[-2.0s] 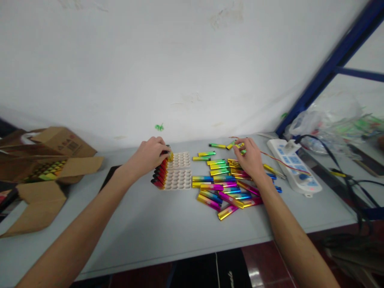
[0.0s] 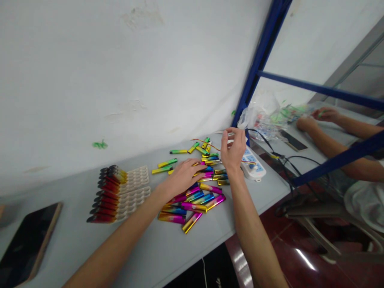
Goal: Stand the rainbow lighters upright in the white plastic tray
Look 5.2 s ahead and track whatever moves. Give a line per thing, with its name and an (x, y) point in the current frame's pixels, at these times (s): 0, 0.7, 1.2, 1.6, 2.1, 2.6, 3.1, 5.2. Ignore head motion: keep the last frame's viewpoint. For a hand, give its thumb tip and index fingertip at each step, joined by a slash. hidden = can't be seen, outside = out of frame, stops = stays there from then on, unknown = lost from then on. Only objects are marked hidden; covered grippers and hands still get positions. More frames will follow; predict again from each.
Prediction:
gold lighter with black top: hidden hidden (157, 181) (146, 190) (146, 188) (119, 182) (115, 181) (119, 180)
thin red and yellow wire: (242, 161) (244, 161) (230, 159) (226, 158) (225, 157) (227, 158) (228, 157) (220, 153)
left hand: (203, 174)/(206, 170) (211, 161)/(215, 163) (162, 166)/(167, 177) (147, 176)/(147, 194) (143, 174)/(148, 190) (127, 176)/(127, 174) (116, 182)/(117, 181) (190, 168)/(191, 166)
right hand: (226, 133)/(224, 131) (232, 132)/(230, 131) (204, 141)/(206, 143) (191, 150)/(196, 151) (190, 152)/(199, 154) (190, 153)/(193, 151) (191, 152)/(192, 150) (234, 137)/(234, 127)

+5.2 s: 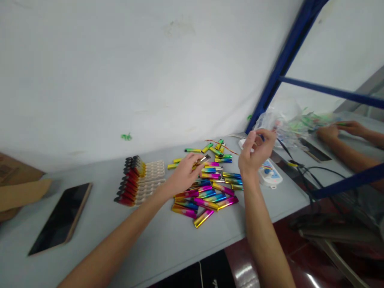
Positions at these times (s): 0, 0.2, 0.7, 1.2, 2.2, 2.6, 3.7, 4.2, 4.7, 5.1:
gold lighter with black top: (201, 162) (174, 170) (156, 181) (158, 171) (139, 174) (139, 173) stops
gold lighter with black top: hidden hidden hidden hidden hidden hidden hidden hidden (223, 148) (172, 175)
thin red and yellow wire: (235, 153) (244, 159) (239, 157) (243, 158) (241, 158) (247, 162) (235, 152) (232, 151) (231, 151) (243, 157)
left hand: (205, 164)/(206, 164) (180, 170)/(178, 173) (157, 169)/(156, 185) (165, 170)/(167, 172) (138, 172)/(143, 170) (142, 165)/(144, 159) (220, 156)/(221, 155) (222, 151)/(221, 150) (225, 151)/(228, 151) (182, 171)/(177, 184)
right hand: (251, 138)/(252, 129) (210, 143)/(212, 141) (202, 149)/(203, 150) (204, 151)/(204, 152) (204, 150)/(204, 152) (220, 141)/(220, 143) (245, 134)/(247, 140) (243, 136)/(244, 140) (237, 137)/(239, 141) (210, 148)/(211, 150)

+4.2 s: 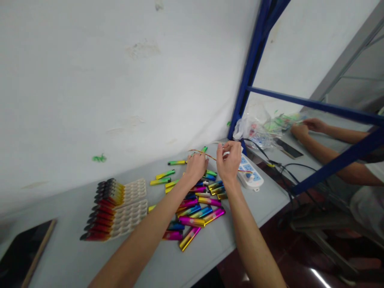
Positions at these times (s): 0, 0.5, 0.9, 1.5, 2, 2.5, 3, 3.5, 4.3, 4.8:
gold lighter with black top: hidden (205, 158) (148, 198) (111, 219) (115, 218) (119, 216) (114, 216) (112, 202) (120, 204) (123, 201)
thin red and yellow wire: (215, 159) (215, 159) (228, 164) stops
left hand: (206, 159)/(205, 158) (208, 161)/(211, 160) (161, 191)/(158, 205) (115, 200)/(128, 220) (120, 197)/(128, 218) (124, 202)/(127, 220) (115, 198)/(130, 205) (113, 201)/(117, 193) (121, 204)/(126, 199) (128, 201)/(128, 188)
right hand: (222, 145)/(223, 149) (216, 146)/(219, 150) (192, 160)/(193, 162) (146, 219)/(139, 208) (148, 217)/(143, 209) (152, 214)/(147, 206) stops

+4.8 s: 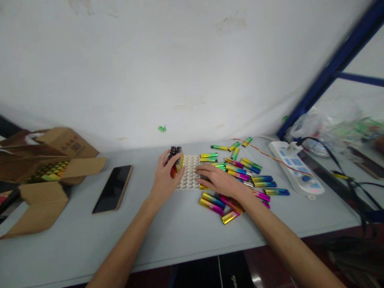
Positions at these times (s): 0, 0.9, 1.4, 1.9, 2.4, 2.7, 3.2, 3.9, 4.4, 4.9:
gold lighter with black top: hidden hidden hidden hidden (209, 173) (210, 171) (201, 159) (200, 163) (201, 162) (198, 160)
left hand: (182, 166)/(182, 156) (183, 164)/(182, 154) (182, 164)/(181, 155) (182, 164)/(181, 154) (163, 154)/(167, 151) (167, 144)/(175, 143) (173, 146)/(178, 148) (174, 189)/(176, 157) (178, 188)/(178, 158) (179, 188)/(178, 158)
right hand: (196, 182)/(193, 174) (202, 171)/(197, 168) (237, 208)/(233, 178) (230, 187)/(227, 169) (214, 185)/(213, 182) (213, 176)/(212, 171) (199, 149)/(198, 157) (198, 152)/(200, 172) (192, 160)/(204, 171) (192, 161)/(195, 163)

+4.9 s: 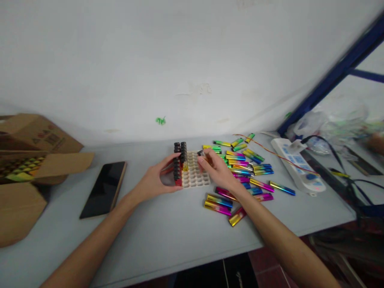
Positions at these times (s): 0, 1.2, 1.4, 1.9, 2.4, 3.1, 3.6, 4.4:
gold lighter with black top: (203, 158) (186, 167) stops
right hand: (197, 159)/(199, 160) (223, 161)/(217, 158) (256, 176)/(256, 184) (266, 195)/(275, 201) (282, 195)/(291, 193) (298, 189)/(298, 190) (274, 181)/(280, 176) (254, 171)/(248, 169)

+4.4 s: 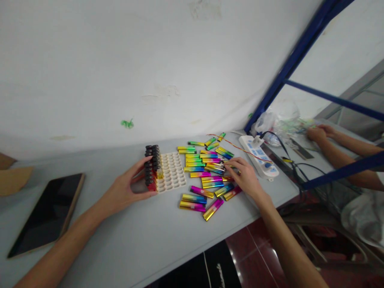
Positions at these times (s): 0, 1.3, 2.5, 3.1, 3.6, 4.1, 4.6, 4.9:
gold lighter with black top: (226, 166) (218, 149) (181, 163) (164, 174) (160, 178) (158, 176) stops
gold lighter with black top: hidden (213, 170) (213, 170) (213, 170) (213, 170) (213, 170) (215, 170) (215, 158)
right hand: (225, 167)/(220, 166) (219, 136)/(219, 139) (178, 149)/(181, 169) (162, 169)/(170, 173) (157, 179)/(165, 179) (169, 172)/(174, 171) (218, 169)/(218, 169) (215, 160)/(217, 158)

